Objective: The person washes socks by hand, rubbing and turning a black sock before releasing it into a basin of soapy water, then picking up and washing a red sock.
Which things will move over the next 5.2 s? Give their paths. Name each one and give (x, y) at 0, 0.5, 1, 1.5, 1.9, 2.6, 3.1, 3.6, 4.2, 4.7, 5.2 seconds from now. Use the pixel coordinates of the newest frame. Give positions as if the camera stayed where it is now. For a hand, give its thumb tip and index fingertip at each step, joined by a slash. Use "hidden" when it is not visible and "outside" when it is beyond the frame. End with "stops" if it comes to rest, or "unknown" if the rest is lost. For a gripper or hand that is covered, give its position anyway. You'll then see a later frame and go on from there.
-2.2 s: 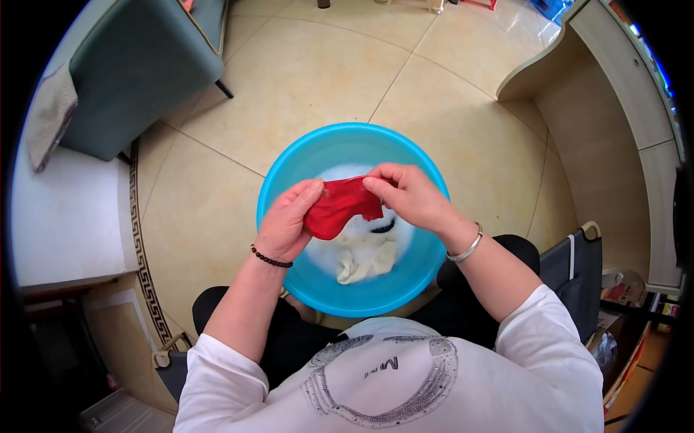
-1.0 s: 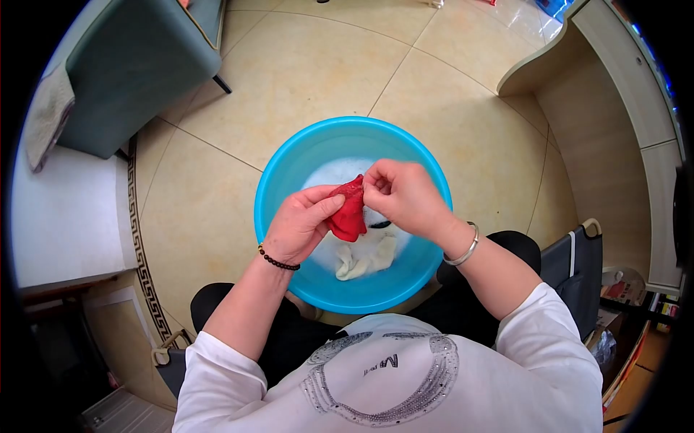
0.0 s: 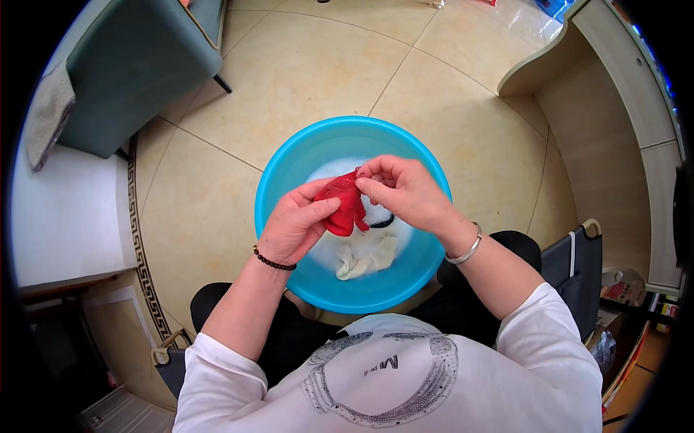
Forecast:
left hand: (335, 199)/(346, 179) (333, 190)/(354, 182) (326, 188)/(345, 175) (342, 202)/(349, 190) (337, 198)/(350, 190) (328, 198)/(329, 186) (333, 201)/(333, 193) (332, 196)/(332, 188) (340, 197)/(338, 188) (325, 189)/(333, 173) (314, 182)/(327, 167)
right hand: (365, 182)/(361, 181) (369, 184)/(368, 189) (363, 175)/(366, 184) (362, 194)/(365, 190) (379, 168)/(382, 171) (364, 189)/(360, 191) (357, 195)/(355, 195) (369, 172)/(366, 171) (367, 185)/(368, 186) (364, 177)/(364, 181) (350, 195)/(354, 196)

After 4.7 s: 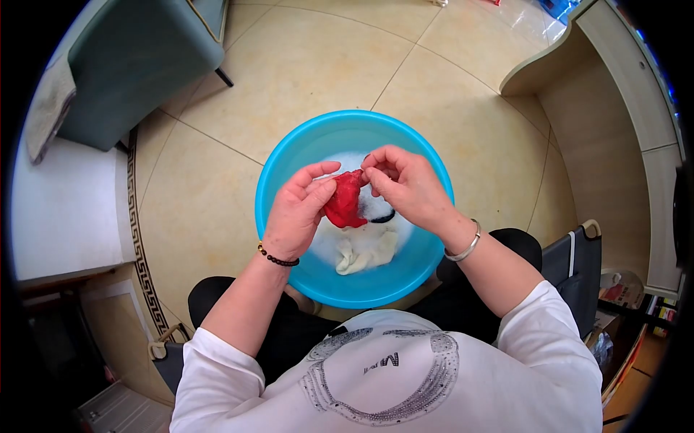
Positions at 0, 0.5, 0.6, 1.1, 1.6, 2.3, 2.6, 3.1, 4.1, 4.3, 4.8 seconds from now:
left hand: (328, 182)/(336, 166) (317, 175)/(330, 160) (319, 175)/(332, 161) (322, 179)/(336, 167) (343, 188)/(349, 189) (344, 197)/(349, 192) (346, 201)/(352, 197) (348, 203)/(353, 199) (342, 195)/(350, 193) (352, 199)/(356, 199) (341, 194)/(350, 193)
right hand: (368, 170)/(367, 174) (354, 188)/(357, 190) (351, 190)/(354, 188) (356, 186)/(354, 190) (358, 184)/(358, 194) (360, 192)/(358, 185) (371, 180)/(368, 176) (362, 199)/(360, 192) (360, 193)/(360, 188) (363, 197)/(364, 192) (363, 186)/(359, 186)

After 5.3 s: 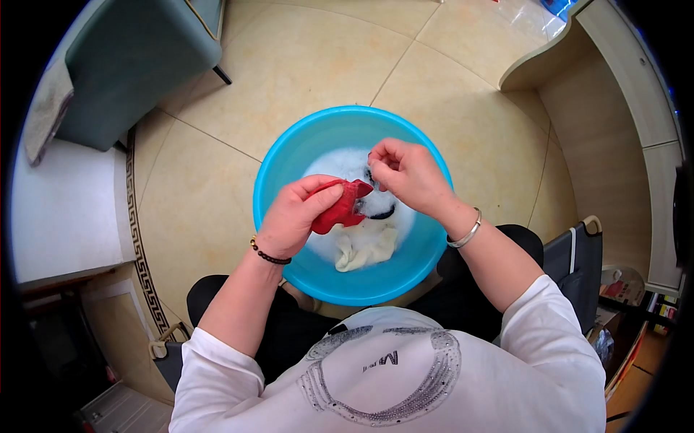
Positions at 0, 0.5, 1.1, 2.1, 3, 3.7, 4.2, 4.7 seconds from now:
left hand: (338, 190)/(348, 188) (319, 175)/(339, 172) (337, 182)/(349, 184) (334, 180)/(349, 181) (330, 180)/(351, 183) (350, 203)/(355, 201) (335, 192)/(352, 191) (342, 201)/(356, 196)
right hand: (370, 167)/(371, 168) (357, 176)/(357, 189) (360, 187)/(357, 193) (365, 184)/(366, 181) (369, 167)/(374, 167) (361, 189)/(365, 186) (357, 187)/(354, 179) (363, 185)/(363, 184)

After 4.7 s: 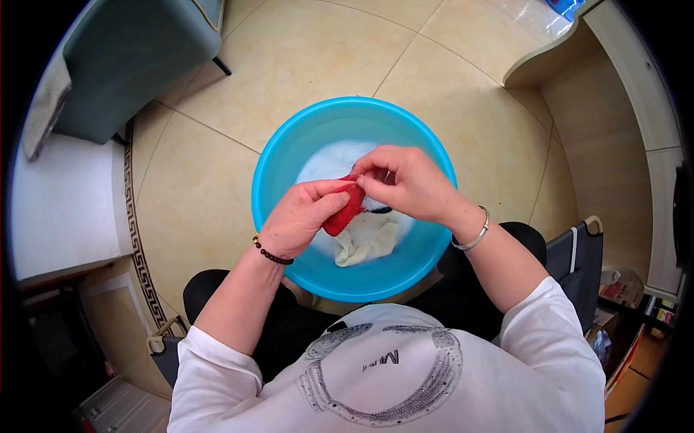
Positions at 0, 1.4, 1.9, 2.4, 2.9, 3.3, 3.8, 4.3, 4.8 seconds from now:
red sock: (344, 206) (340, 203) (344, 206) (352, 187) stops
left hand: (345, 195)/(360, 190) (342, 187)/(355, 186) (345, 189)/(358, 187) (333, 175)/(350, 166) (335, 169)/(347, 171) (336, 172)/(345, 174) (349, 183)/(354, 181) (341, 178)/(350, 176) (339, 177)/(348, 175)
right hand: (368, 179)/(367, 178) (369, 179)/(368, 177) (364, 187)/(369, 186) (346, 193)/(351, 183) (366, 161)/(353, 171) (370, 156)/(371, 151) (364, 181)/(371, 181) (361, 177)/(365, 178) (373, 164)/(374, 165)

